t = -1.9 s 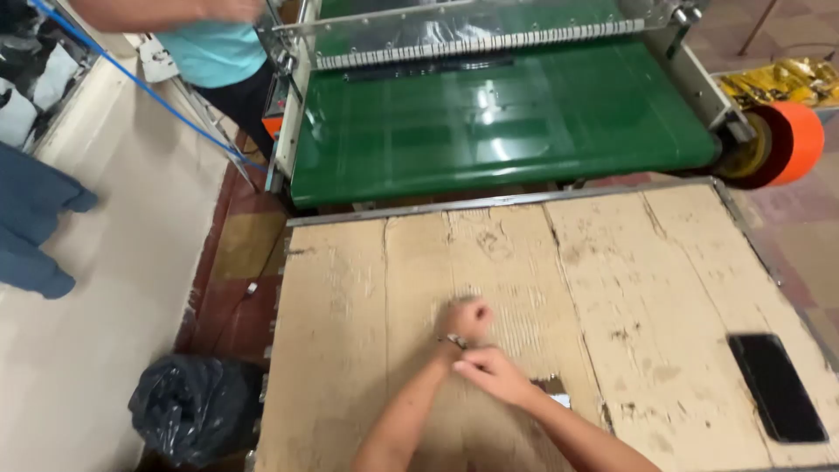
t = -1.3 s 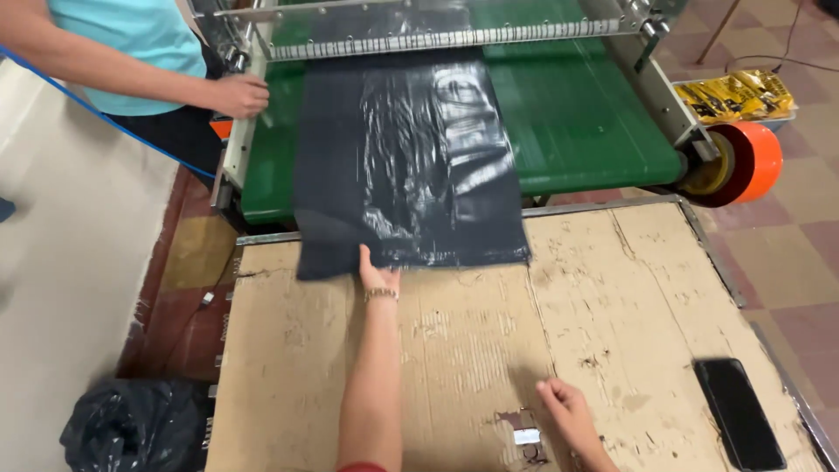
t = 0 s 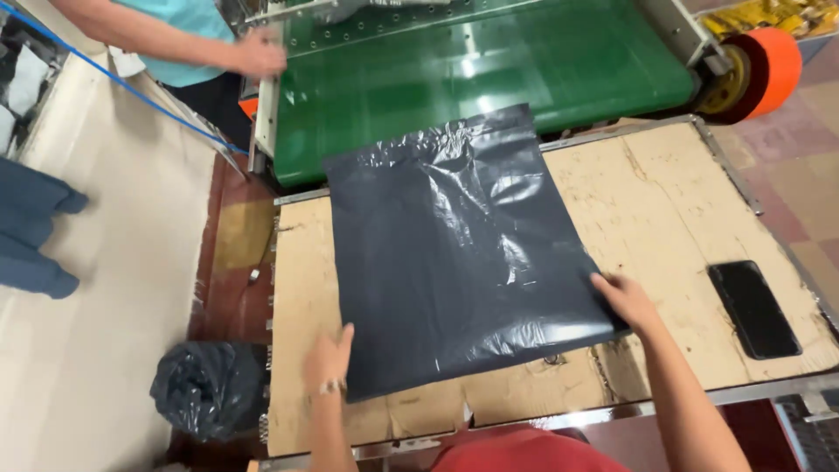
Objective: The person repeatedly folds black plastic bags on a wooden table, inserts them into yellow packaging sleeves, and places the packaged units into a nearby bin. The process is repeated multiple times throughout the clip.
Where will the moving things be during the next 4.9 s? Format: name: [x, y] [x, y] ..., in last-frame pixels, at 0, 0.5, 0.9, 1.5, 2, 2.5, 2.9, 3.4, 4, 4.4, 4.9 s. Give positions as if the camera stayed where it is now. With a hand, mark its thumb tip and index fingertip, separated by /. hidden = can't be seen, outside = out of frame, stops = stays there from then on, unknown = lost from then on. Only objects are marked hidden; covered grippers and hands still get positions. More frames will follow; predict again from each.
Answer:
black plastic bag: [459, 256] [456, 250] [465, 239] [470, 228] [457, 247] [461, 260] [471, 262] [491, 220] [516, 280] [521, 281] [530, 285]
left hand: [348, 327]/[334, 349] [350, 383]/[347, 390] [403, 301]/[382, 286] [459, 239]/[452, 222] [363, 265]/[350, 253] [371, 237]/[367, 216] [362, 244]/[362, 233] [346, 300]/[348, 297] [494, 357]/[485, 323] [479, 315]/[465, 279] [420, 371]/[402, 329]
right hand: [593, 275]/[600, 296] [606, 317]/[616, 326] [590, 280]/[608, 285] [524, 165]/[539, 164] [564, 221]/[567, 214] [578, 212]/[573, 212] [545, 203]/[543, 193] [609, 240]/[610, 241] [468, 349]/[466, 306] [491, 298]/[501, 264] [553, 283]/[580, 256]

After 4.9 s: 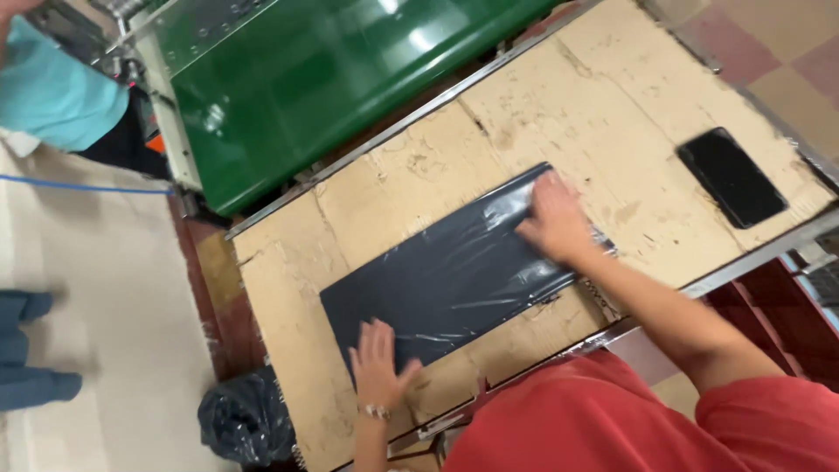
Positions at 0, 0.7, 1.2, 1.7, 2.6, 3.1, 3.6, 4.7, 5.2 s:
black plastic bag: [465, 273] [492, 273] [506, 268] [474, 302] [453, 282] [452, 285] [460, 320] [540, 307] [533, 294]
yellow packaging sleeve: outside outside outside outside outside outside [245, 466] [381, 226] [378, 221]
left hand: [419, 359]/[389, 325] [420, 292]/[430, 286] [447, 268]/[425, 273] [412, 349]/[406, 339] outside outside [323, 332]/[327, 325] [431, 259]/[437, 268] [437, 259]/[429, 248]
right hand: [518, 228]/[536, 190] [511, 316]/[530, 315] [565, 311]/[573, 313] [519, 228]/[510, 229] [473, 263]/[472, 256] [473, 265]/[474, 258] [497, 287]/[490, 277] [591, 292]/[586, 285] [587, 289]/[583, 281]

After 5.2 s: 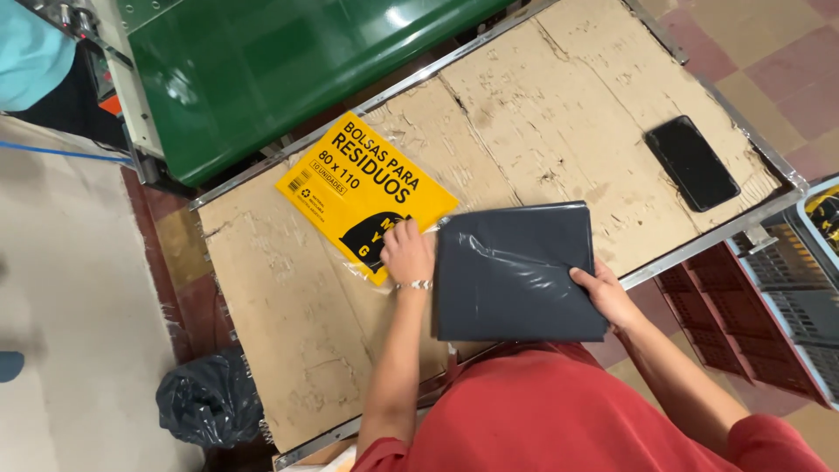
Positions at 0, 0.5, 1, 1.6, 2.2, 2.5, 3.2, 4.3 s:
black plastic bag: [516, 273] [457, 282] [454, 279] [490, 297] hidden hidden hidden hidden
yellow packaging sleeve: [366, 194] [335, 213] [330, 238] [451, 254] [444, 198] [454, 227] outside hidden
left hand: [422, 237]/[414, 227] [353, 299]/[338, 286] [379, 313]/[362, 291] [452, 354]/[458, 326] [446, 293]/[455, 279] [486, 330]/[495, 320] [438, 312]/[452, 297] [378, 316]/[381, 308]
right hand: [569, 268]/[566, 260] [517, 322]/[530, 331] [418, 202]/[422, 196] [548, 276]/[557, 286] [506, 283]/[489, 307] [489, 254]/[477, 254] outside [463, 243]/[470, 234]

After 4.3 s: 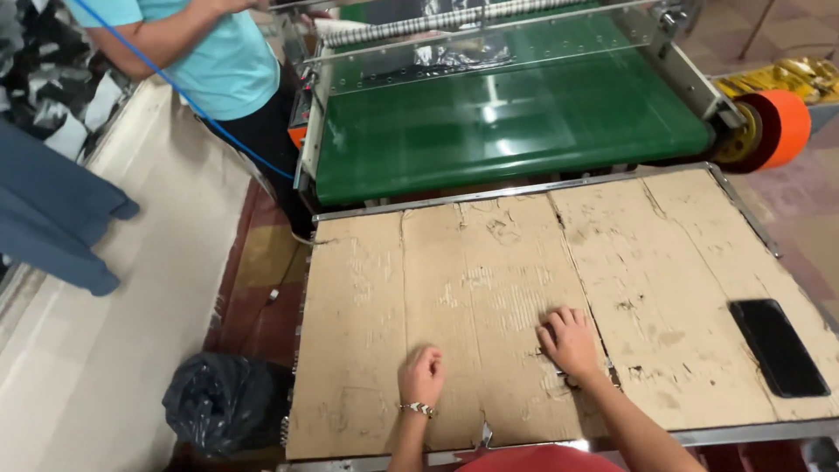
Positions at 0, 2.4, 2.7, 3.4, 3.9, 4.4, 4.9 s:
black plastic bag: [437, 42] [458, 177] [456, 205] [471, 270] [479, 272] [492, 311] [490, 323]
left hand: [434, 362]/[440, 357] [427, 209]/[433, 212] [420, 330]/[408, 321] [363, 199]/[359, 174] [378, 389]/[367, 411] [395, 381]/[392, 364] [488, 271]/[478, 246]
right hand: [537, 327]/[544, 323] [830, 332]/[813, 326] [613, 282]/[628, 241] [645, 267]/[634, 263] [631, 331]/[649, 348] [630, 345]/[650, 351] [554, 218]/[581, 198]

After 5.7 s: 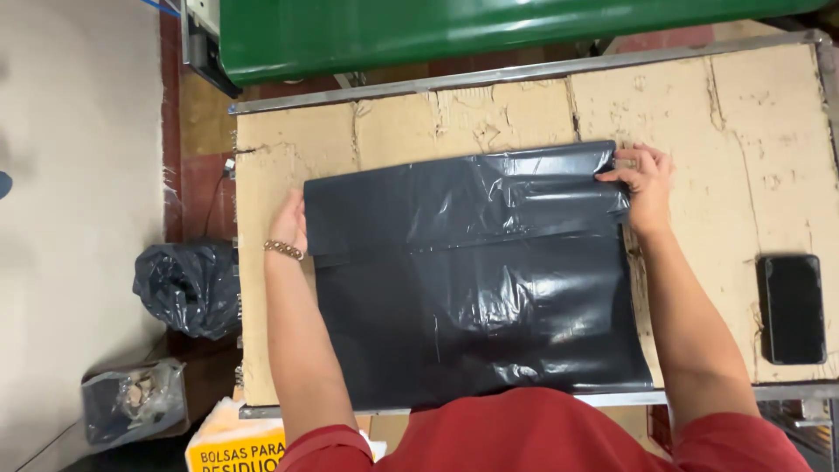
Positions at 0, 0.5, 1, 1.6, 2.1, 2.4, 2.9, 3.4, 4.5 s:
black plastic bag: [472, 275] [482, 280] [467, 270] [475, 286] [476, 280] [481, 278] [474, 293] [525, 283] [465, 328]
left hand: [292, 189]/[310, 183] [339, 187]/[334, 173] [301, 265]/[305, 264] [475, 326]/[472, 291] [475, 271]/[467, 233] [388, 295]/[355, 255] [416, 373]/[409, 365] [432, 264]/[428, 268] [378, 396]/[378, 395]
right hand: [603, 182]/[600, 176] [576, 157]/[576, 142] [639, 234]/[646, 238] [459, 342]/[461, 288] [456, 267]/[473, 222] [553, 250]/[593, 210] [435, 377]/[433, 348] [538, 348]/[527, 346] [520, 282]/[525, 276]

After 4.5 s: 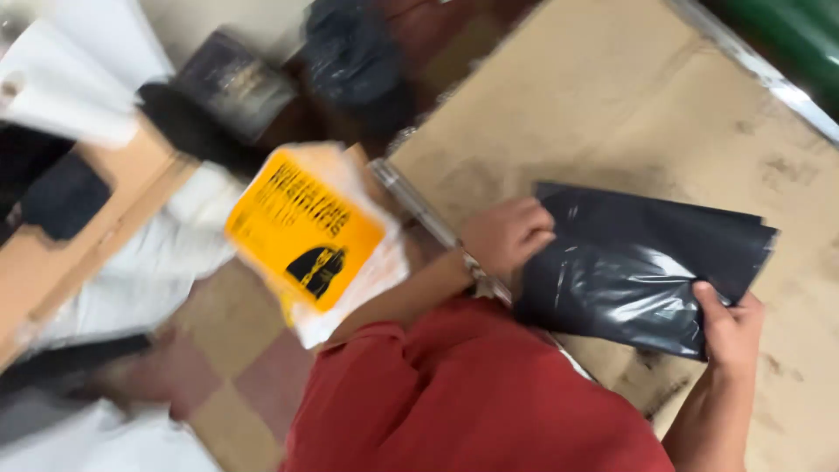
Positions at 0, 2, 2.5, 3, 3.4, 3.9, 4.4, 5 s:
black plastic bag: [642, 269] hidden [623, 343] [644, 337] [646, 332] [636, 325] [638, 325] [611, 267]
yellow packaging sleeve: [305, 229] [593, 115] [619, 118] [624, 119] [618, 117] [620, 125] [607, 118] [596, 101]
left hand: [549, 240]/[539, 241] [636, 196]/[631, 198] [625, 208]/[623, 187] [612, 201]/[609, 193] [629, 199]/[616, 192] [610, 203]/[608, 202] [589, 201]/[594, 196] [516, 178]/[520, 160]

